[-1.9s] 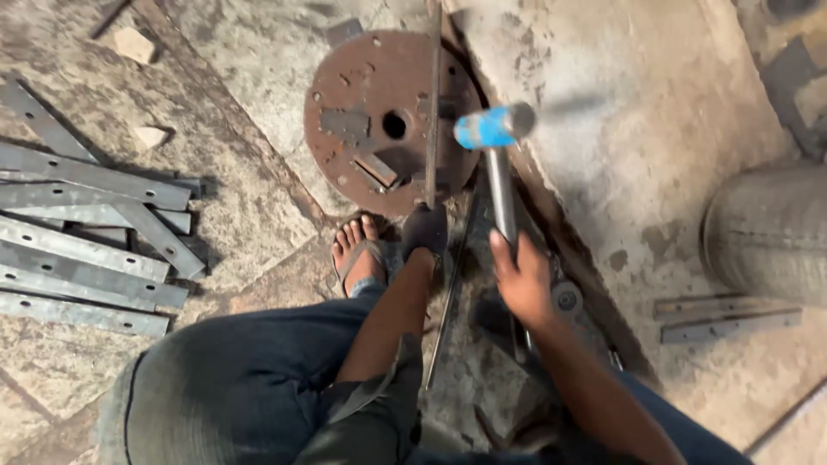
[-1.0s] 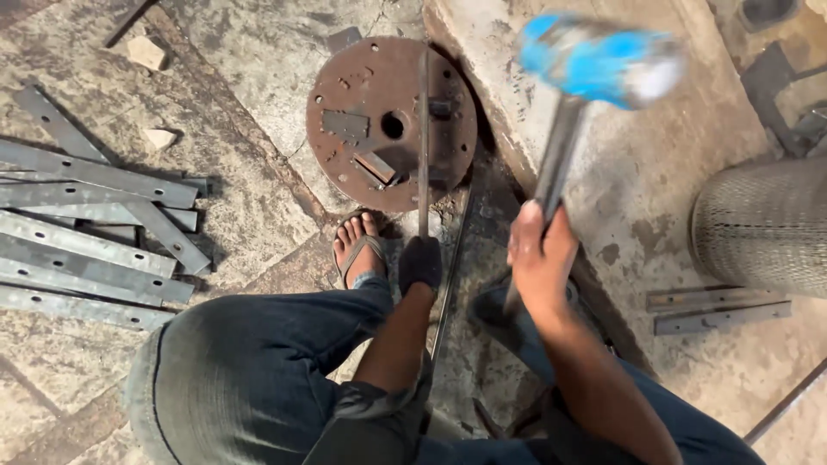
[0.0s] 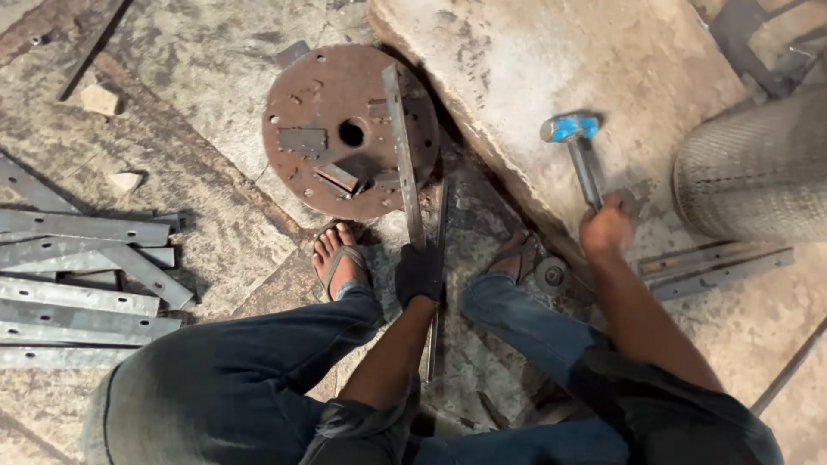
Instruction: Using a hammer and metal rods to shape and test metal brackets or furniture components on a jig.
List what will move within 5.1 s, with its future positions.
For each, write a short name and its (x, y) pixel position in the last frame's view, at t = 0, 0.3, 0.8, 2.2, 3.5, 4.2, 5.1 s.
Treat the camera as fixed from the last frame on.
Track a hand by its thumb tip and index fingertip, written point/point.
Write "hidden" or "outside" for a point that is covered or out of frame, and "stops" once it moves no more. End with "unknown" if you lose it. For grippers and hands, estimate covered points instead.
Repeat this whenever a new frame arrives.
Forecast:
blue-headed hammer with metal handle: (584, 171) (589, 165) (626, 164) stops
flat steel strip with holes: (404, 168) (471, 151) (681, 201) (696, 243) (689, 249) (695, 225) (687, 232)
straight square metal rod: (439, 278) (439, 278) (439, 278) (650, 205) (754, 283) (777, 263) (779, 286)
left hand: (432, 239)/(422, 253) (492, 232)/(469, 242) (568, 290)/(571, 276) (613, 204)/(608, 179) (695, 247)/(695, 212) (702, 243)/(696, 193) (721, 250)/(705, 203)
right hand: (586, 207)/(607, 197) (564, 207)/(583, 185) (665, 228)/(640, 230) (668, 282)/(651, 283) (665, 276)/(644, 279) (664, 273)/(654, 260) (659, 281)/(665, 241)

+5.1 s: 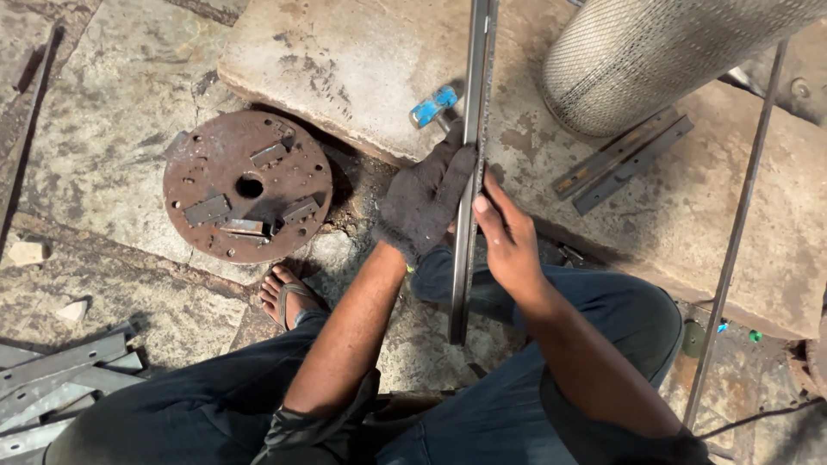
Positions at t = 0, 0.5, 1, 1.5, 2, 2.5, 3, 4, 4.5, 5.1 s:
blue-headed hammer with metal handle: (447, 125) (447, 125) (447, 125) (447, 125) (447, 125) (447, 125) (447, 125) (447, 125) (451, 145) (433, 115)
flat steel strip with holes: (482, 155) (482, 160) (483, 166) (486, 169) (484, 177) (481, 180) (479, 172) (402, 184) (395, 157) (410, 149)
straight square metal rod: (469, 161) (464, 175) (465, 175) (467, 178) (463, 186) (459, 189) (455, 181) (376, 257) (372, 197) (372, 197)
left hand: (469, 156)/(463, 128) (470, 157)/(465, 135) (470, 162)/(466, 146) (467, 162)/(466, 136) (468, 160)/(471, 148) (464, 160)/(468, 151) (464, 161)/(460, 137) (381, 243)/(377, 250) (390, 191)/(391, 204) (407, 167)/(408, 192)
right hand: (479, 202)/(480, 170) (485, 201)/(487, 170) (486, 204)/(484, 174) (488, 209)/(488, 170) (488, 208)/(483, 173) (481, 209)/(481, 176) (475, 214)/(480, 178) (391, 192)/(406, 164) (468, 175)/(483, 169) (443, 155)/(460, 155)

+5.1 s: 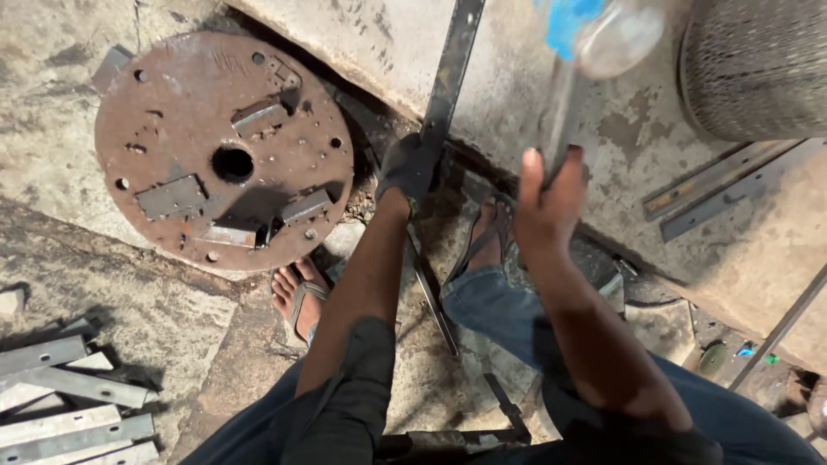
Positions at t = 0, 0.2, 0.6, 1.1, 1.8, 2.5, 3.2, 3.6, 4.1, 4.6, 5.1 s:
blue-headed hammer with metal handle: (561, 110) (499, 122) (510, 127) (514, 127) (544, 46) (586, 137) (607, 180) (611, 175) (598, 139) (530, 25) (598, 169)
flat steel strip with holes: (447, 90) (454, 95) (455, 94) (464, 113) (465, 138) (472, 112) (508, 31) (524, 22) (475, 80) (464, 106) (480, 94)
left hand: (441, 125)/(431, 152) (452, 128)/(440, 157) (451, 145)/(442, 178) (445, 209)/(440, 235) (440, 241)/(439, 259) (471, 194)/(462, 200) (482, 86)/(511, 135) (502, 78)/(534, 129) (466, 187)/(460, 193) (451, 209)/(453, 228) (502, 186)/(477, 164)
right hand: (530, 154)/(548, 147) (492, 163)/(509, 166) (499, 159)/(513, 168) (502, 149)/(518, 168) (524, 86)/(529, 105) (567, 136)/(572, 160) (564, 184)/(566, 194) (572, 180)/(569, 195) (558, 180)/(555, 196) (519, 85)/(555, 71) (576, 185)/(586, 203)

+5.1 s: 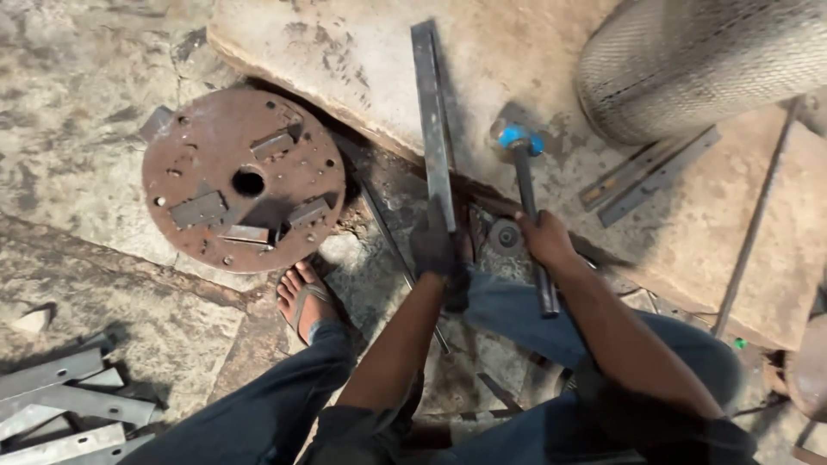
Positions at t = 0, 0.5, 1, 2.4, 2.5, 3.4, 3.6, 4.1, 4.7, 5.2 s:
blue-headed hammer with metal handle: (526, 194) (524, 206) (517, 218) (510, 229) (509, 225) (460, 151) (477, 193) (539, 244) (534, 254) (516, 257)
flat steel strip with holes: (435, 149) (435, 104) (443, 105) (447, 134) (440, 156) (423, 148) (425, 134) (442, 128) (433, 129) (420, 155)
left hand: (460, 216)/(439, 202) (429, 136)/(454, 158) (437, 120)/(465, 150) (458, 182)/(469, 205) (451, 194)/(458, 222) (424, 196)/(418, 210) (422, 188)/(418, 208) (438, 156)/(458, 182) (427, 165)/(463, 177) (423, 225)/(433, 241)
right hand: (519, 214)/(531, 229) (519, 245)/(512, 249) (503, 259)/(502, 262) (506, 246)/(498, 258) (501, 248)/(497, 262) (456, 205)/(473, 206) (475, 234)/(489, 243) (540, 270)/(537, 285) (534, 269)/(528, 283) (503, 301)/(512, 310)

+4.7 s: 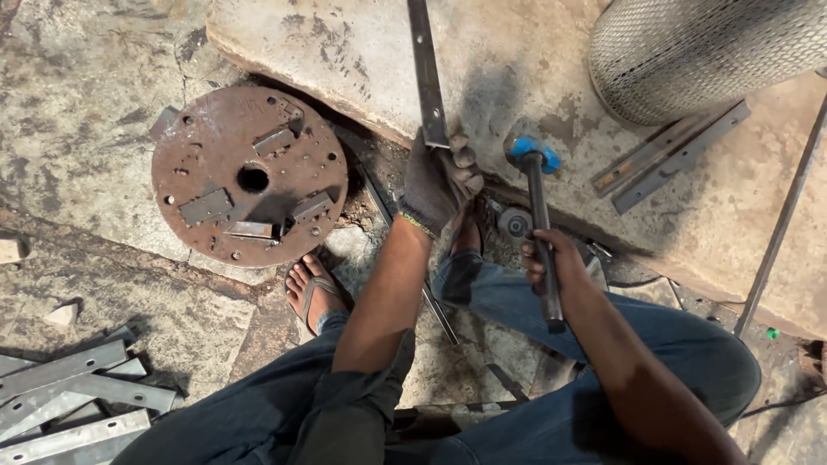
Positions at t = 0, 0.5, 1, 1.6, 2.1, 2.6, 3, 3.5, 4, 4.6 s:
blue-headed hammer with metal handle: (539, 213) (520, 216) (464, 141) (464, 91) (460, 95) (510, 124) (490, 117) stops
flat steel strip with holes: (428, 84) (426, 122) (428, 146) (427, 132) (431, 150) (444, 150) (453, 142) (433, 147) (455, 104) (506, 77)
straight square metal rod: (388, 222) (388, 222) (388, 222) (388, 222) (388, 222) (388, 222) (388, 222) (391, 225) (422, 235) (500, 230)
left hand: (425, 123)/(459, 132) (431, 192)/(442, 209) (430, 199)/(432, 219) (425, 226)/(434, 246) (429, 244)/(434, 263) (462, 244)/(462, 266) (485, 219)/(492, 227) (403, 238)/(376, 238) (409, 233)/(398, 229) (439, 185)/(446, 182)
right hand: (540, 230)/(535, 244) (508, 262)/(517, 271) (457, 207)/(475, 201) (453, 163)/(468, 152) (452, 153)/(471, 139) (511, 166)/(532, 156) (468, 171)/(458, 181) (446, 214)/(445, 206) (455, 213)/(470, 190) (491, 216)/(513, 179)

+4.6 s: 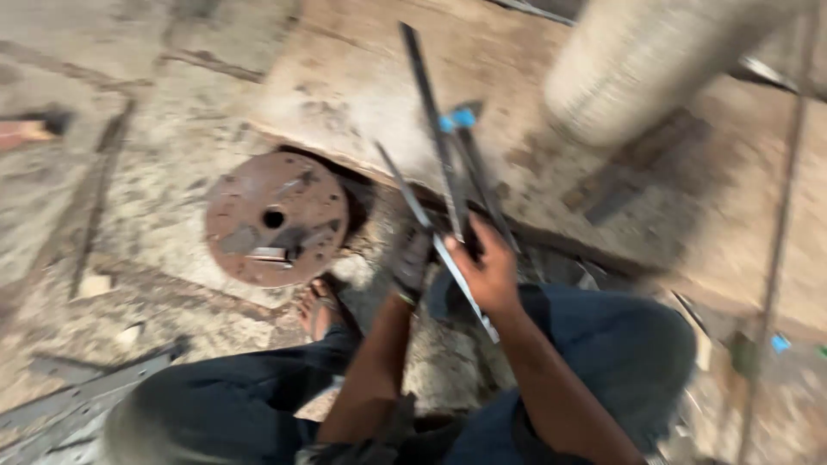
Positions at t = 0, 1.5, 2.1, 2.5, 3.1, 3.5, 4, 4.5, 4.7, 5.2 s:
flat steel strip with holes: (435, 136) (456, 160) (454, 167) (456, 156) (426, 142) (435, 148) (430, 174) (443, 167) stops
straight square metal rod: (437, 242) (428, 166) (428, 174) (429, 163) (388, 150) (387, 149) (393, 143) (405, 160) (411, 157) (416, 166)
left hand: (423, 228)/(433, 226) (434, 165)/(424, 123) (429, 167)/(423, 126) (433, 171)/(428, 128) (402, 156)/(407, 150) (398, 151)/(394, 149) (406, 154)/(390, 128) (409, 142)/(407, 116) (413, 146)/(410, 124) (416, 148)/(417, 128)
right hand: (450, 239)/(465, 209) (470, 228)/(443, 224) (468, 233)/(450, 217) (470, 236)/(456, 210) (438, 243)/(443, 208) (438, 232)/(450, 192) (425, 251)/(439, 202) (430, 245)/(450, 191) stops

